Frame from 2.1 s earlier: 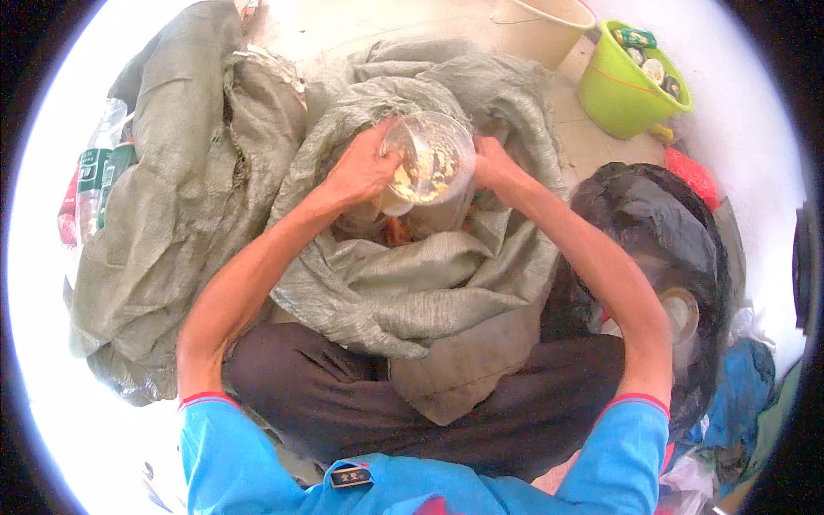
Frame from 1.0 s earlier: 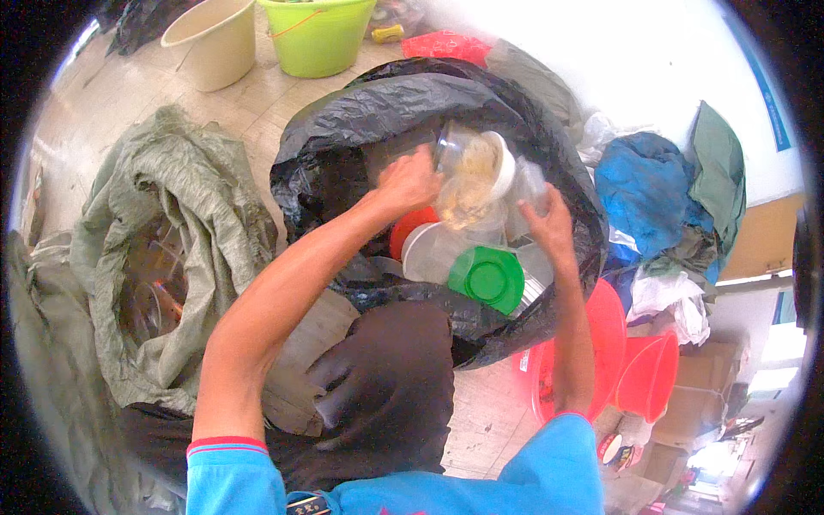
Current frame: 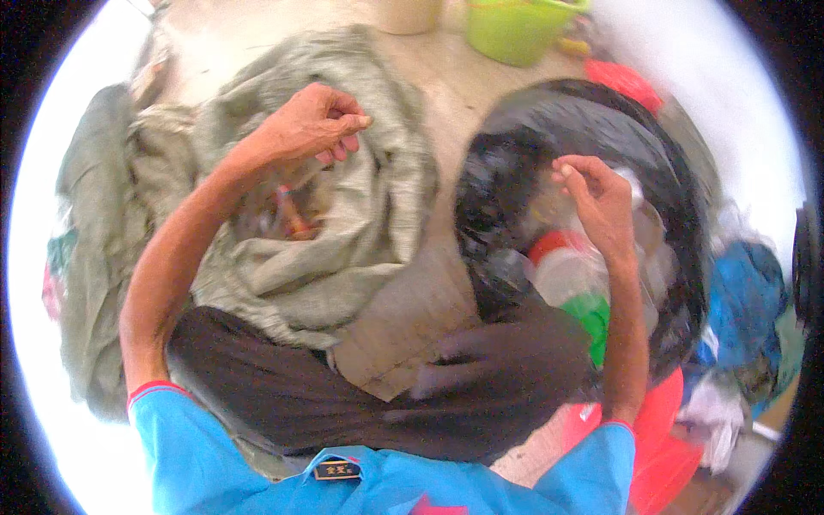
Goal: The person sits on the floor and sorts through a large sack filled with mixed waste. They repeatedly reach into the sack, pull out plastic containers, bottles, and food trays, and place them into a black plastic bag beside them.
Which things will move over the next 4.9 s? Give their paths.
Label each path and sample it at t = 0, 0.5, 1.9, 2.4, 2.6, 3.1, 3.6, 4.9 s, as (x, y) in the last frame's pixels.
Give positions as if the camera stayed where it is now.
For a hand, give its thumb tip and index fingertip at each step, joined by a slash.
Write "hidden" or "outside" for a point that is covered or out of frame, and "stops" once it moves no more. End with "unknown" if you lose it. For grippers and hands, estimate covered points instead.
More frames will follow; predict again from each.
woven sack of mixed waste: (315, 193) (307, 200) (264, 160) (305, 153) (286, 152) (302, 162) (314, 183) (314, 183)
clear bottle with blue label: hidden hidden (220, 86) (220, 86) (220, 86) (220, 86) (321, 79) (247, 64)
left hand: (364, 124)/(355, 134) (287, 184)/(281, 171) (139, 80)/(160, 69) (185, 75)/(204, 71) (164, 50)/(199, 36) (155, 79)/(166, 63) (156, 82)/(144, 81) (285, 116)/(279, 88)
right hand: (565, 169)/(559, 161) (333, 189)/(337, 177) (357, 118)/(370, 114) (382, 45)/(396, 40) outside (347, 60)/(357, 51) (344, 93)/(340, 64) (245, 28)/(265, 37)

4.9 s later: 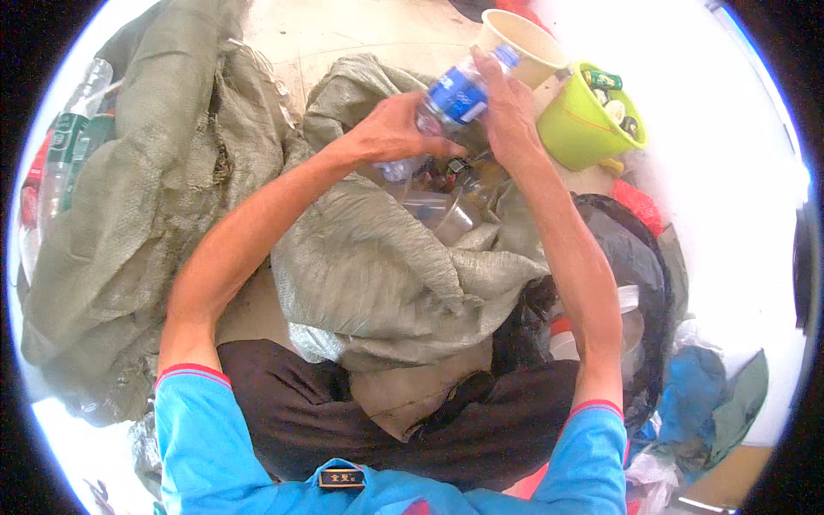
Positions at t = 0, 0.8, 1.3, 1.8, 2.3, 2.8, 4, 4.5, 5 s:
large woven sack of bottles: (154, 206) (154, 206) (154, 206) (108, 223) (126, 234) (133, 229) (137, 214) (133, 206) (126, 203)
clear bottle with blue label: (463, 90) (44, 152) (49, 186) (49, 186) (49, 186) (49, 186) hidden hidden hidden
clear bottle with dark green label: (466, 175) (460, 165) outside (94, 55) (83, 108) stops
right hand: (482, 55)/(466, 67) (472, 178)/(483, 157) outside/(347, 4) unknown

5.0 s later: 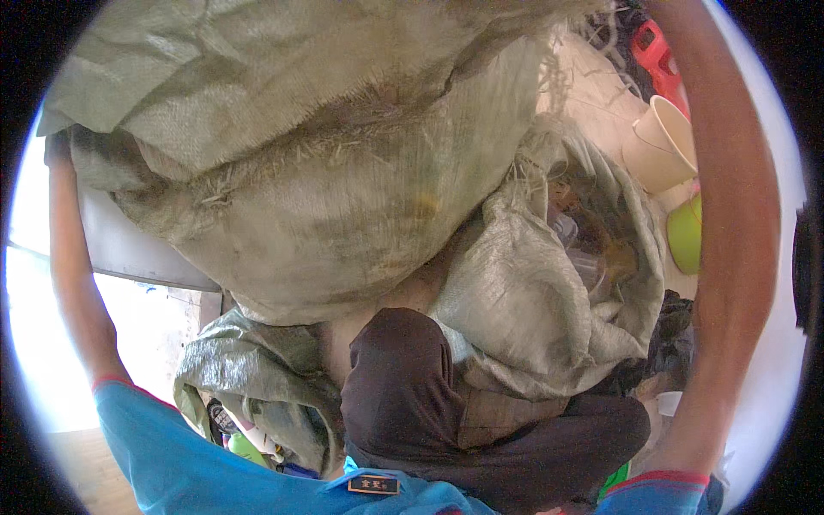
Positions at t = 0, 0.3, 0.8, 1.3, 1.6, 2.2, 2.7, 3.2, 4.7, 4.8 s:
large woven sack of bottles: (322, 148) (327, 138) (324, 151) (341, 162) (353, 152) (332, 141) (443, 168) stops
tall clear plastic container: (589, 273) (589, 273) (589, 273) (589, 273) (589, 273) (589, 273) (573, 260) (599, 282) (593, 254) (605, 264)
left hand: (79, 107)/(86, 107) (73, 116)/(85, 110) (79, 170)/(81, 175) (303, 155)/(258, 52) (250, 130)/(265, 82) (172, 87)/(174, 65) (253, 98)/(264, 18) (531, 283)/(527, 274) (497, 328)/(514, 280) (482, 337)/(520, 287)

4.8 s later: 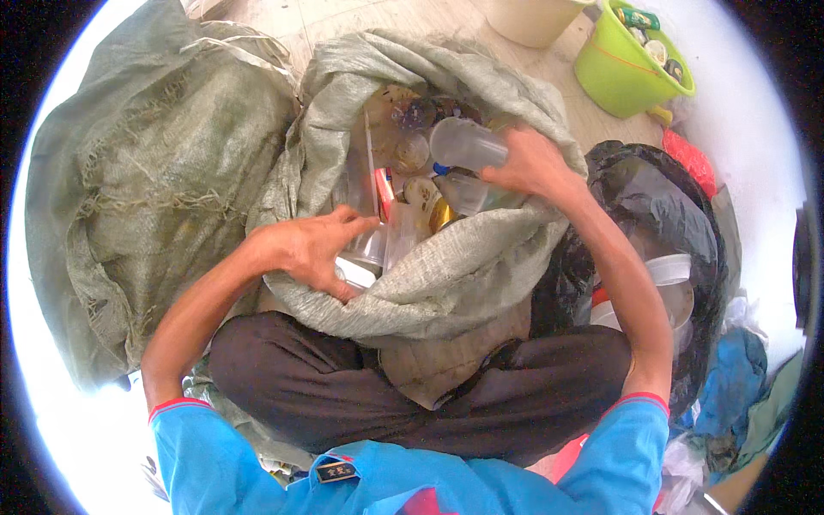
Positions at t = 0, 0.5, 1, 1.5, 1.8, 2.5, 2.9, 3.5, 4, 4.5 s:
tall clear plastic container: (470, 147) (476, 149) (631, 121) (670, 328) (676, 314) stops
white food tray: (354, 273) (372, 260) (353, 247) (361, 211) (372, 216) (395, 198) (385, 222) (344, 257) (338, 286) (333, 285)
round clear plastic tub: (403, 234) (403, 234) (403, 234) (403, 234) (403, 234) (412, 197) (415, 203) (377, 227) (387, 236) (411, 204)
left hand: (343, 301)/(375, 223) (364, 284)/(381, 221) (356, 268)/(365, 215) (363, 221)/(361, 183) (363, 219)/(368, 184) (390, 199)/(393, 183) (374, 242)/(386, 163) (333, 287)/(321, 244) (319, 319)/(355, 240) (320, 312)/(348, 258)
right hand: (488, 171)/(511, 148) (492, 177)/(515, 162) (601, 165)/(621, 129) (666, 336)/(687, 339) (608, 221)/(601, 204) (401, 227)/(407, 192) (408, 206)/(412, 196) (400, 227)/(388, 202) (418, 223)/(407, 210) (447, 186)/(431, 163)

